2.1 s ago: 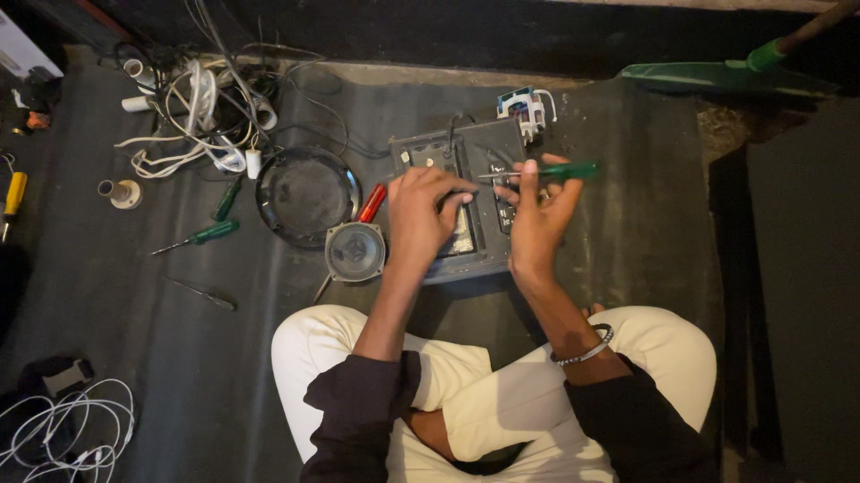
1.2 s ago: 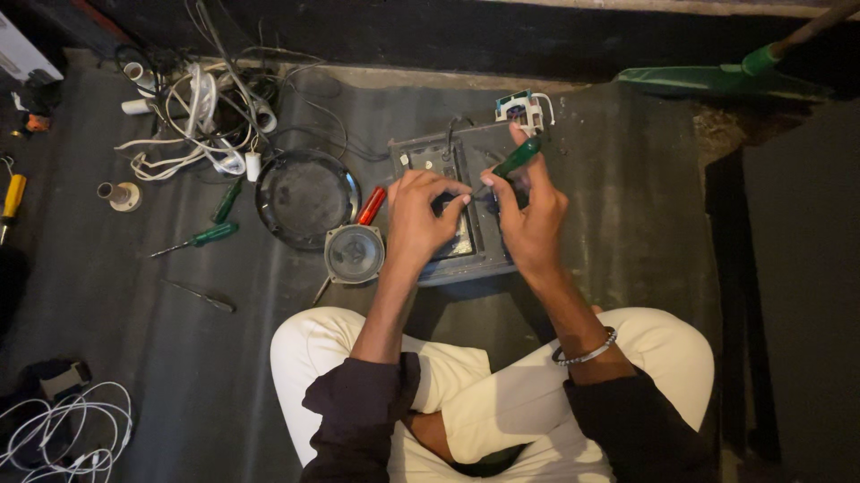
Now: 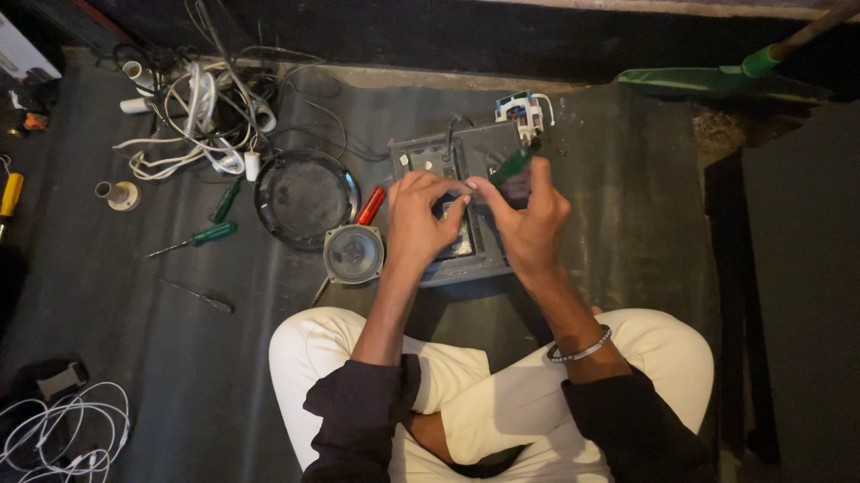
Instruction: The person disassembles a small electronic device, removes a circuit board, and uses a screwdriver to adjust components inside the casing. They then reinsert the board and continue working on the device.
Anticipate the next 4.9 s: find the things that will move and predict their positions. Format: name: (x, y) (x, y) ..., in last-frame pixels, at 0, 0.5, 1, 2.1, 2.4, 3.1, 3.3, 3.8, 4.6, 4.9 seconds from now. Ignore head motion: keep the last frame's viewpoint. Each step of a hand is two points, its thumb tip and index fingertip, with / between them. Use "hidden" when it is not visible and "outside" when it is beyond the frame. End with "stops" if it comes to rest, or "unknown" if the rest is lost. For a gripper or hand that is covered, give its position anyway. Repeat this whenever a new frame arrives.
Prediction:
green-handled screwdriver: (504, 173) (507, 175) (502, 174) (491, 164) (491, 165) (509, 164) (518, 160) (453, 206) (421, 211) (423, 212)
left hand: (466, 201)/(464, 188) (467, 202)/(464, 190) (464, 203)/(462, 190) (470, 201)/(465, 189) (471, 201)/(466, 188) (470, 202)/(465, 187) (472, 205)/(460, 177) (425, 187)/(434, 173) (397, 196)/(418, 192) (396, 195)/(417, 189)
right hand: (478, 181)/(511, 169) (479, 181)/(539, 149) (476, 183)/(532, 148) (490, 173)/(506, 135) (488, 174)/(505, 137) (495, 171)/(536, 136) (506, 164)/(552, 133) (460, 218)/(456, 203) (434, 233)/(432, 239) (435, 232)/(429, 241)

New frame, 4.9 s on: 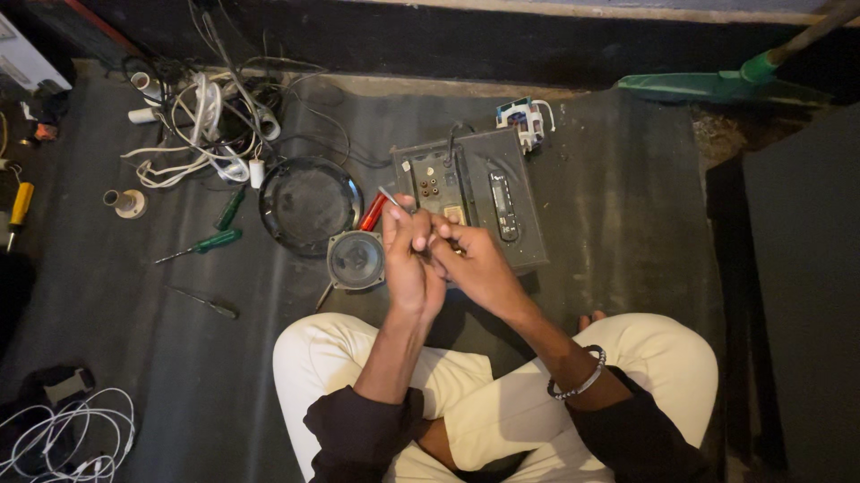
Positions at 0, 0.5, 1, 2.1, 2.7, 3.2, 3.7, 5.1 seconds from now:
green-handled screwdriver: (419, 223) (414, 228) (465, 215) (490, 213) (486, 192) stops
left hand: (391, 207)/(412, 200) (385, 215)/(401, 206) (413, 202)/(425, 184) (419, 240)/(445, 214) (437, 218)/(438, 210) (443, 222)/(448, 217) (447, 224)/(450, 215) (451, 225)/(436, 195)
right hand: (432, 243)/(425, 252) (427, 249)/(427, 262) (450, 218)/(460, 203) (469, 222)/(493, 184) (484, 196)/(506, 159) (476, 202)/(496, 158) (471, 204)/(495, 155) (462, 212)/(485, 173)

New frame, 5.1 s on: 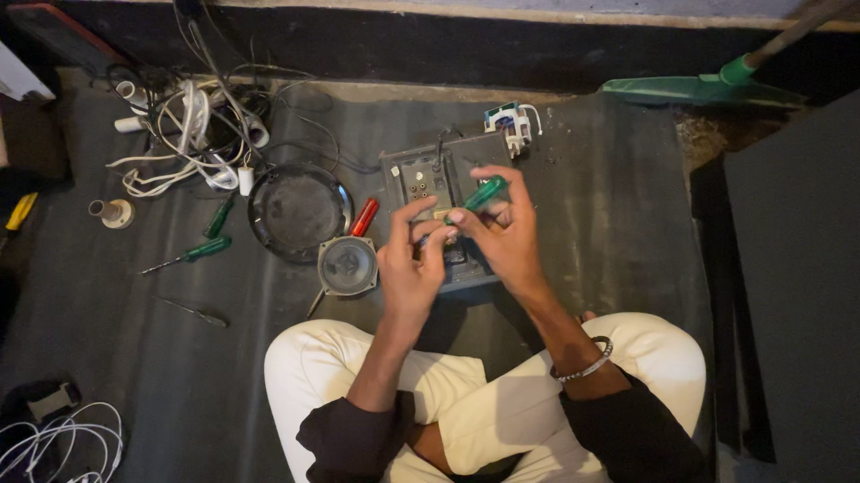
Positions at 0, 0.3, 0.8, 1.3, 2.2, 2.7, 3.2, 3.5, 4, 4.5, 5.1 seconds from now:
green-handled screwdriver: (477, 199) (497, 184) (503, 181) (498, 181) (481, 178) (470, 169) (458, 177) (463, 172) (474, 172) (474, 173) (463, 177)
left hand: (444, 227)/(429, 198) (447, 226)/(428, 191) (450, 231)/(455, 205) (452, 230)/(454, 206) (475, 283)/(446, 236) (467, 298)/(451, 245) (467, 298)/(450, 240) (479, 305)/(454, 212) stops
right hand: (455, 214)/(477, 175) (488, 190)/(497, 166) (495, 184)/(508, 151) (488, 187)/(500, 153) (472, 187)/(484, 143) (470, 182)/(466, 132) (452, 191)/(460, 143) (465, 185)/(468, 143) (465, 182)/(477, 138) (468, 179)/(474, 143) (470, 185)/(456, 151)

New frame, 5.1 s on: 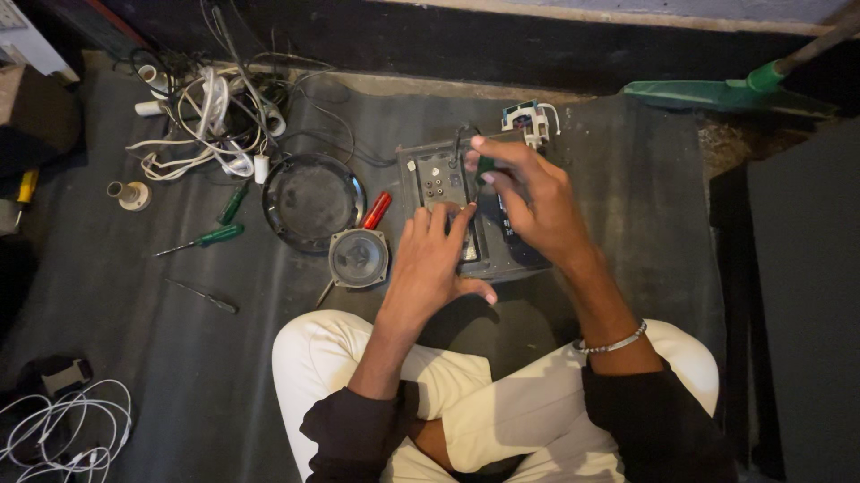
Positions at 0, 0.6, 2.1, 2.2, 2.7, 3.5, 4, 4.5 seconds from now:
left hand: (493, 303)/(470, 204) (480, 243)/(476, 206) (456, 237)/(469, 204) stops
right hand: (490, 178)/(478, 143) (488, 175)/(485, 132) (486, 179)/(493, 142) (494, 173)/(488, 143) (492, 175)/(496, 143) (489, 179)/(478, 144) (487, 177)/(495, 141) (495, 170)/(487, 144)

